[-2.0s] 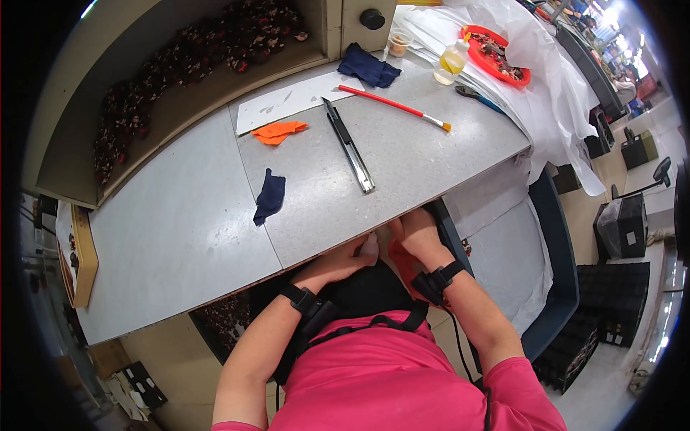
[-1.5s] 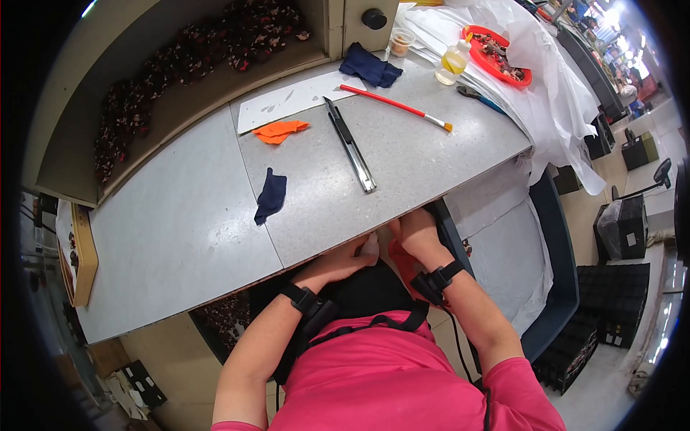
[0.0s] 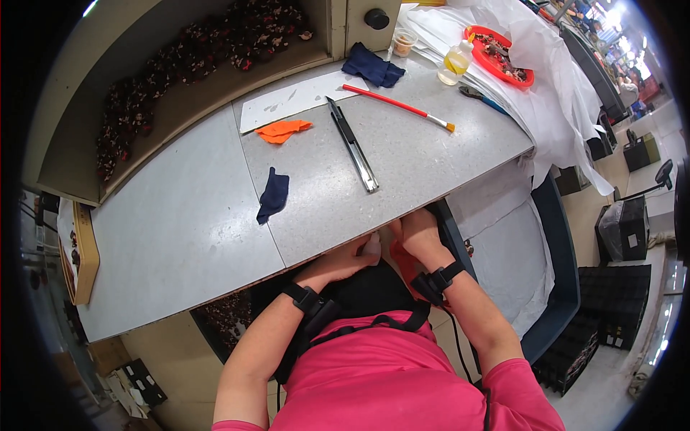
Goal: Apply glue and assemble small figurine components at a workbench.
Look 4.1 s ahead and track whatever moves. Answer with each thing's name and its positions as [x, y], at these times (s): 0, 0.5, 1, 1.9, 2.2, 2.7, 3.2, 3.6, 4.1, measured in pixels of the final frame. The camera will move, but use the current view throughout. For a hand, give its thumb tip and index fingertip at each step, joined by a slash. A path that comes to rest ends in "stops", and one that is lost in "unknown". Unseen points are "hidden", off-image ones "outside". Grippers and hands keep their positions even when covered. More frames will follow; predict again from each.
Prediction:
small clear glue bottle with blue tip: [372, 247] [372, 246] [372, 247] [388, 235] [394, 231] [395, 226] [401, 224] hidden hidden
left hand: [378, 256]/[375, 247] [379, 257]/[376, 247] [378, 261]/[374, 251] [372, 262]/[374, 249] [396, 250]/[394, 239] [396, 239]/[395, 237] [401, 246]/[400, 233] [391, 258]/[397, 236] [252, 255]/[251, 232]
right hand: [385, 212]/[393, 218] [386, 212]/[394, 216] [434, 225]/[419, 254] [463, 245]/[449, 273] [452, 245]/[448, 253] [435, 227]/[432, 237] [435, 200]/[439, 224] [441, 202]/[448, 226] [336, 194]/[347, 203]

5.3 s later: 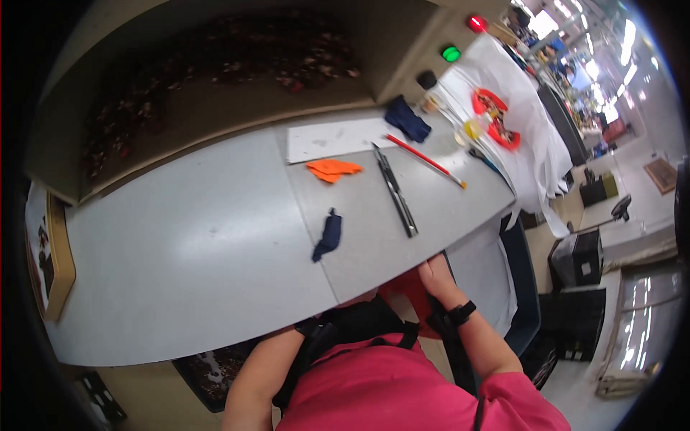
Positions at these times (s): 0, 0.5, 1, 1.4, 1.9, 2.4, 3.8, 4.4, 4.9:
small clear glue bottle with blue tip: hidden [372, 284] [370, 283] [371, 284] [371, 283] [371, 284] [373, 285] [369, 290] [402, 328]
red lighter: hidden hidden hidden hidden hidden hidden hidden [452, 283] [552, 189]
left hand: [378, 295]/[381, 267] [378, 300]/[373, 281] [376, 299]/[370, 283] [378, 299]/[373, 281] [378, 299]/[372, 282] [379, 299]/[372, 283] [379, 301]/[373, 284] [371, 304]/[369, 289] [406, 343]/[410, 324]
right hand: [418, 254]/[414, 246] [402, 256]/[402, 269] [399, 256]/[400, 269] [399, 258]/[400, 267] [399, 257]/[400, 266] [400, 257]/[400, 267] [401, 261]/[400, 262] [426, 278]/[417, 290] [484, 182]/[490, 176]

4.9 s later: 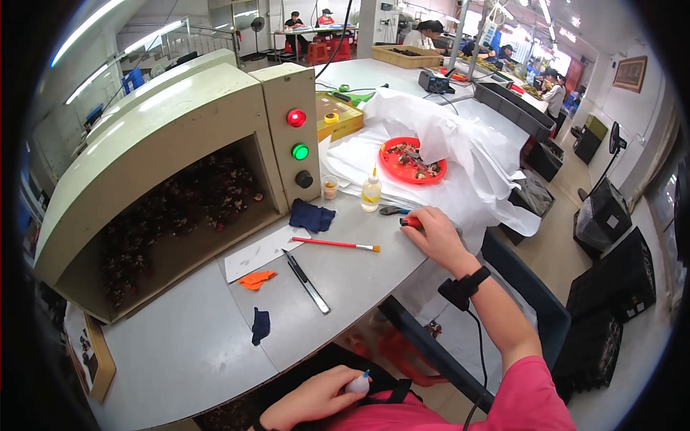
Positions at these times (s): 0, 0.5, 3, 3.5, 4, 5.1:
small clear glue bottle with blue tip: [358, 385] [345, 211] hidden hidden [361, 220] [361, 220]
left hand: [363, 397]/[369, 380] [347, 227]/[340, 219] [77, 361]/[73, 352] [86, 359]/[86, 349] unknown

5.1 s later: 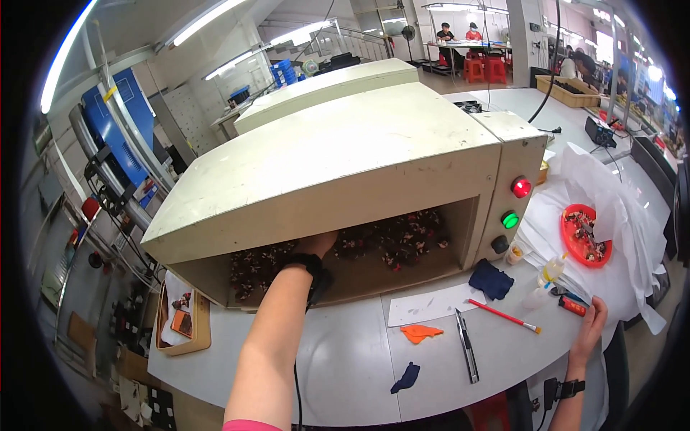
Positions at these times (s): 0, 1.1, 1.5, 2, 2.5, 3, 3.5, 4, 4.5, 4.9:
small brown-haired figurine: hidden [349, 363] [381, 397] [411, 394] [413, 401] [412, 402] [411, 400] [408, 396] [406, 396] [402, 394]
small navy cloth scrap: [406, 378] [406, 378] [413, 367] [428, 351] stops
left hand: [339, 216]/[334, 204] [358, 372]/[359, 358] [377, 403]/[376, 386] [397, 401]/[403, 379] [401, 409]/[408, 383] [400, 409]/[409, 383] [399, 408]/[407, 383] [401, 403]/[407, 385] [401, 402]/[407, 387] [402, 396]/[409, 387]
right hand: [593, 309]/[594, 300] [599, 322]/[598, 314] [408, 405]/[400, 391] [410, 410]/[420, 392] [410, 416]/[423, 399] [413, 416]/[419, 402] [413, 412]/[419, 397] [417, 403]/[420, 393] stops

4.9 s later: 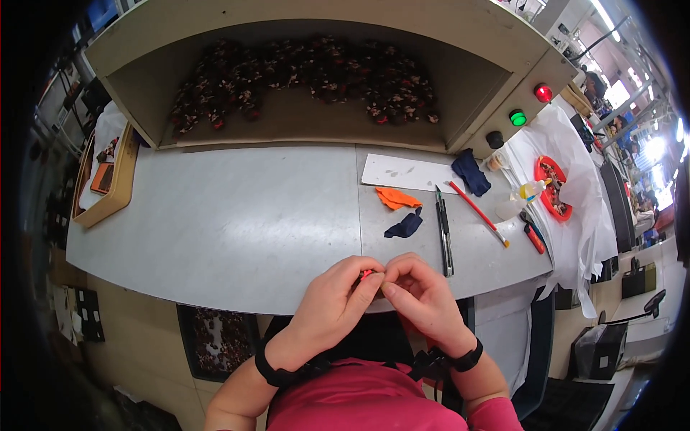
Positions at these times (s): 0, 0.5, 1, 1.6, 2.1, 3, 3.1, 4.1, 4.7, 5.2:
left hand: [375, 276]/[379, 267] [360, 263]/[377, 263] [362, 261]/[378, 265] [358, 253]/[377, 255] [356, 252]/[377, 257] [359, 261]/[372, 259] [360, 261]/[372, 259] [371, 291]/[373, 244] [371, 289]/[378, 245] [370, 290]/[379, 254]
right hand: [386, 289]/[386, 280] [373, 288]/[376, 279] [375, 290]/[378, 279] [369, 282]/[372, 274] [369, 285]/[373, 276] [376, 287]/[382, 275] [376, 287]/[382, 275] [381, 289]/[387, 278] stops

